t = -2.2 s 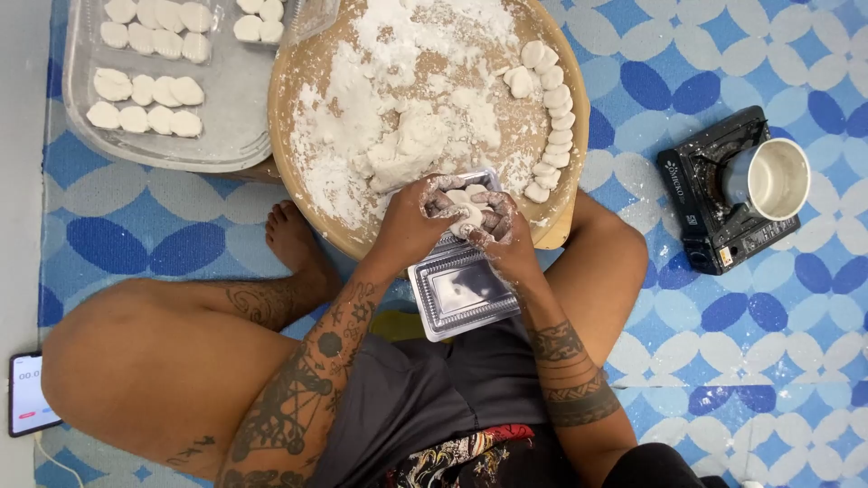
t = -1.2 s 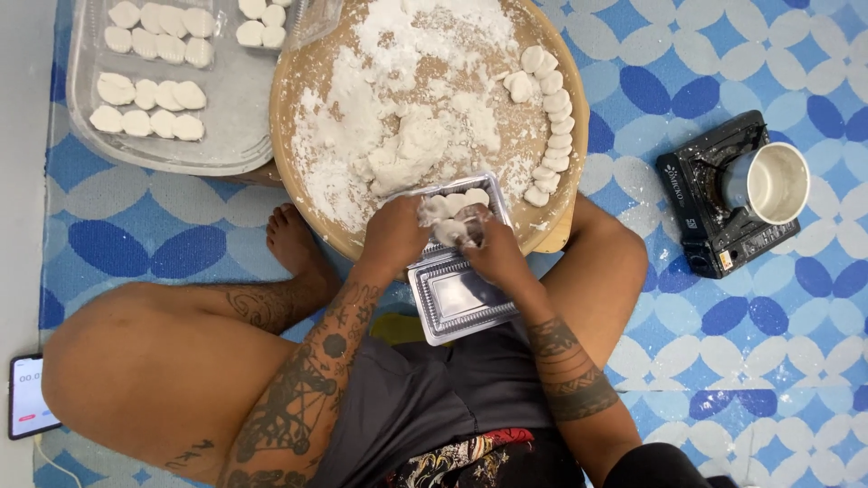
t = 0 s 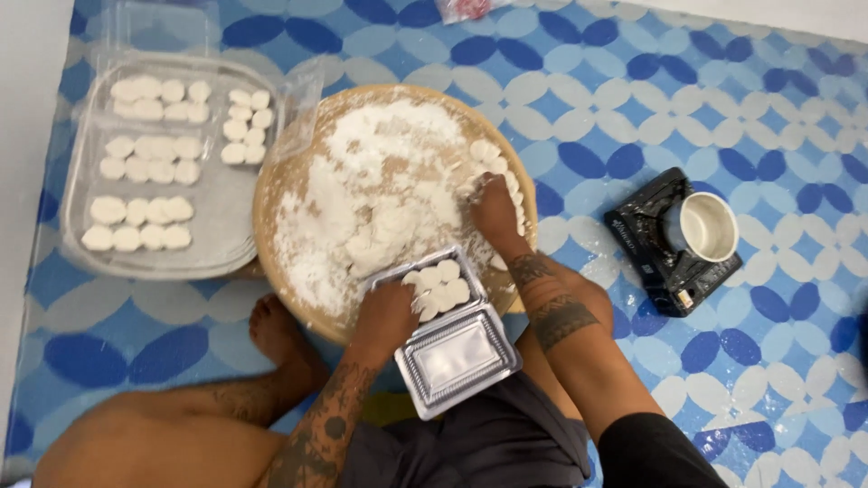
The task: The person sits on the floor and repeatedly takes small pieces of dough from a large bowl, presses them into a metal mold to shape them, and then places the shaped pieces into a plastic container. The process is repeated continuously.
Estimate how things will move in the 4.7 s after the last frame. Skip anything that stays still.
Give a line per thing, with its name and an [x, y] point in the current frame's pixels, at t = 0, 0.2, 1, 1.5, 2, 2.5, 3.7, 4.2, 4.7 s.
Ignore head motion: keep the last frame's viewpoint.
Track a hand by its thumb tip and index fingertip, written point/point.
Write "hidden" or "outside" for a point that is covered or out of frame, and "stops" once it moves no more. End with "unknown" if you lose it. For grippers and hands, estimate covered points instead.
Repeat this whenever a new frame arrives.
white dough piece: [479, 206] [481, 217] [444, 273] [432, 278] [426, 279] [423, 282] [404, 313] stops
left hand: [415, 315]/[409, 299] [425, 299]/[414, 279] [381, 274]/[373, 261] [410, 286]/[403, 279] [411, 290]/[396, 278] [422, 289]/[417, 284] [374, 302]/[367, 282] [372, 301]/[365, 272] [431, 254]/[384, 224]
right hand: [473, 200]/[487, 177] [468, 222]/[477, 206] [455, 276]/[453, 262] [438, 275]/[430, 256] [447, 290]/[448, 252] [437, 283]/[425, 266] [418, 321]/[410, 296] [466, 289]/[480, 266] [467, 284]/[480, 265]

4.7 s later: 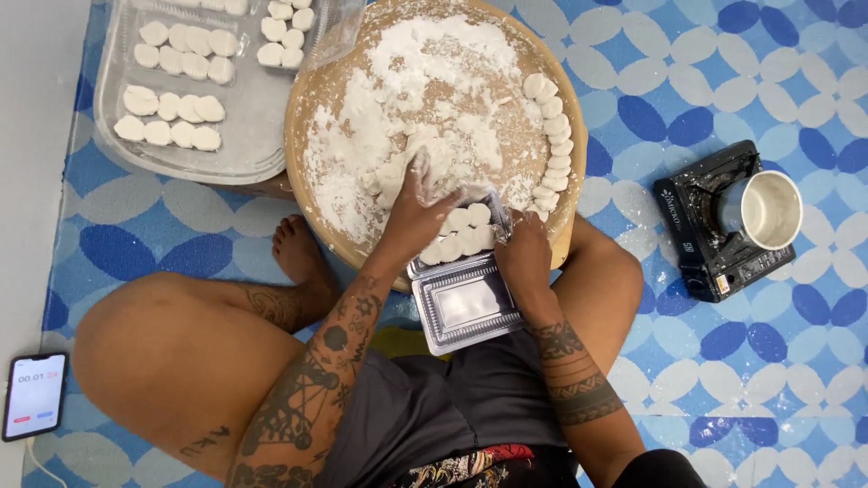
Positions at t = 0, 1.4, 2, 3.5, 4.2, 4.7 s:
clear plastic clamshell container: [460, 268] [464, 268] [465, 267] [430, 164] [305, 62] [281, 108]
white dough piece: [450, 248] [450, 248] [450, 248] [392, 200] hidden hidden
white dough piece: [430, 253] [430, 253] [430, 253] [360, 224] hidden hidden
left hand: [468, 190]/[420, 154] [405, 221]/[410, 208] [406, 219]/[411, 212] [347, 161]/[360, 139] [248, 86]/[236, 68] [218, 121]/[214, 115]
right hand: [497, 233]/[514, 215] [492, 215]/[506, 180] [495, 215]/[501, 182] [480, 132]/[422, 121] [353, 63]/[344, 21] [305, 112]/[310, 82]

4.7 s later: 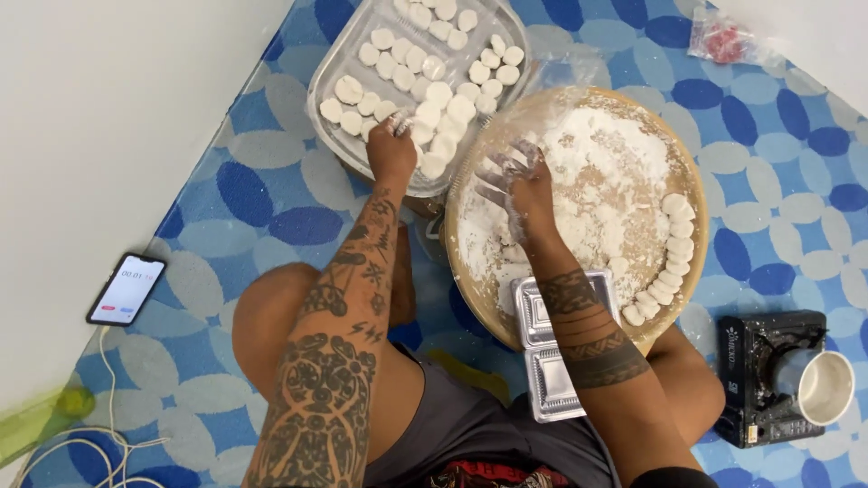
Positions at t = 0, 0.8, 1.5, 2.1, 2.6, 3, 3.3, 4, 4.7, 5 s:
clear plastic clamshell container: [461, 138] [452, 158] stops
white dough piece: hidden hidden hidden hidden [641, 280] [639, 307] [625, 301] [604, 291] [612, 289] [619, 289]
left hand: [406, 129]/[401, 121] [399, 167]/[383, 148] [405, 174]/[367, 151] [533, 306]/[543, 292] [574, 319]/[568, 285] [634, 315]/[623, 301] [614, 304]/[606, 293] [595, 292]/[586, 287] [607, 302]/[604, 283] [601, 284]/[595, 267]
right hand: [508, 166]/[517, 141] [467, 197]/[510, 168] [495, 192]/[506, 170] [618, 305]/[624, 293] [629, 276]/[647, 270] [640, 316]/[649, 302] [630, 308]/[637, 295] [615, 309]/[635, 291] [625, 306]/[621, 298] [632, 301]/[648, 291]

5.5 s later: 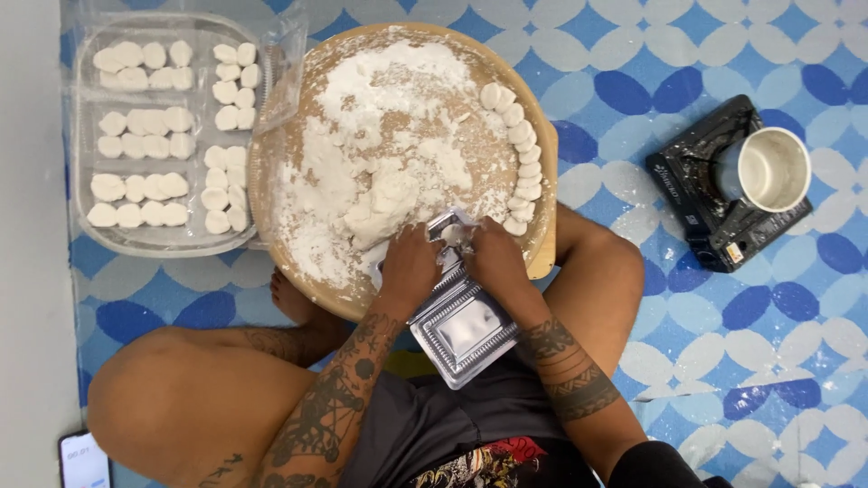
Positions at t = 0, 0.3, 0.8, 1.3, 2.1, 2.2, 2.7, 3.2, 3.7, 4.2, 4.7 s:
white dough piece: hidden [490, 96] [490, 96] [490, 96] [495, 101] [497, 106] [458, 234] [453, 238] [450, 233] stops
left hand: [435, 266]/[434, 251] [428, 262]/[439, 251] [429, 264]/[437, 256] [429, 270]/[434, 262] [431, 269]/[430, 260] [433, 274]/[429, 257] [431, 250]/[424, 240] [444, 261]/[431, 238] [434, 246]/[430, 233] [443, 244]/[436, 223] [426, 245]/[426, 229]
right hand: [465, 256]/[465, 239] [531, 234]/[536, 229] [499, 158]/[501, 130] [498, 117]/[499, 76] [495, 130]/[491, 107] [490, 127]/[500, 106] [476, 248]/[479, 230] [466, 232]/[469, 221] [461, 240]/[467, 220] [477, 233]/[475, 223] [465, 247]/[472, 222]

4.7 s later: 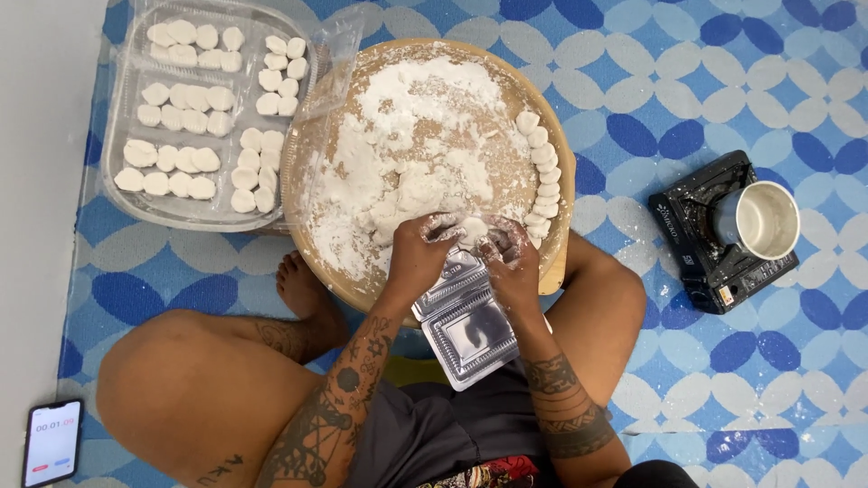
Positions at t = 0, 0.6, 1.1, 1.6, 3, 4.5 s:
white dough piece: [473, 230] [465, 221] [451, 201] [454, 202] [452, 252] hidden
left hand: [456, 239]/[458, 224] [463, 233]/[458, 216] [450, 234]/[441, 221] [443, 276]/[435, 247] [439, 278]/[430, 254] [446, 260]/[440, 250]
right hand: [489, 249]/[498, 226] [474, 249]/[479, 209] [480, 246]/[473, 231] [456, 220]/[465, 198] [460, 264]/[465, 249] [469, 270]/[470, 251]

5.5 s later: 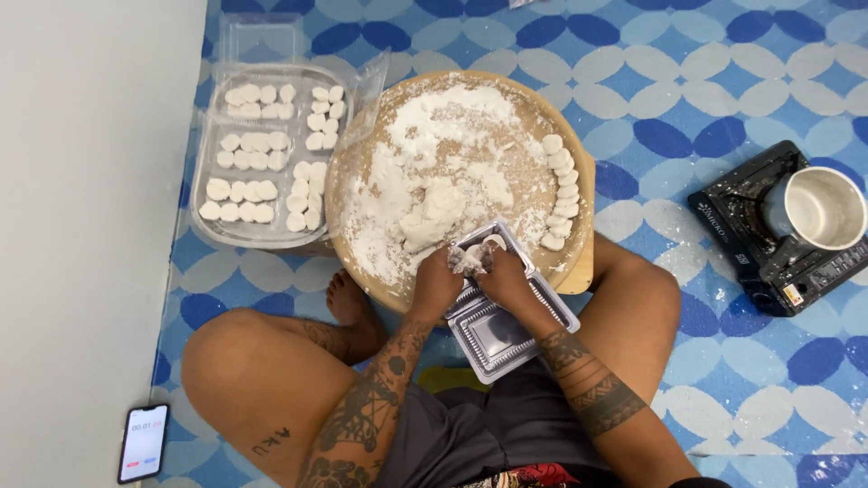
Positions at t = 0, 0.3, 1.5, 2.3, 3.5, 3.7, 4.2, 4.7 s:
white dough piece: [552, 144] [552, 144] [552, 144] [562, 152] [450, 264] [450, 267] [446, 272] [458, 265]
left hand: [467, 265]/[463, 260] [463, 263]/[458, 257] [455, 269]/[457, 270] [456, 269]/[457, 266] [448, 274]/[439, 264] [444, 281]/[432, 268] [433, 284]/[430, 260] [437, 274]/[434, 273]
right hand: [472, 272]/[481, 257] [475, 270]/[482, 252] [500, 238]/[511, 228] [564, 156]/[564, 140] [458, 280]/[462, 261] [453, 283]/[458, 263] [456, 285]/[459, 260] [457, 287]/[456, 270]

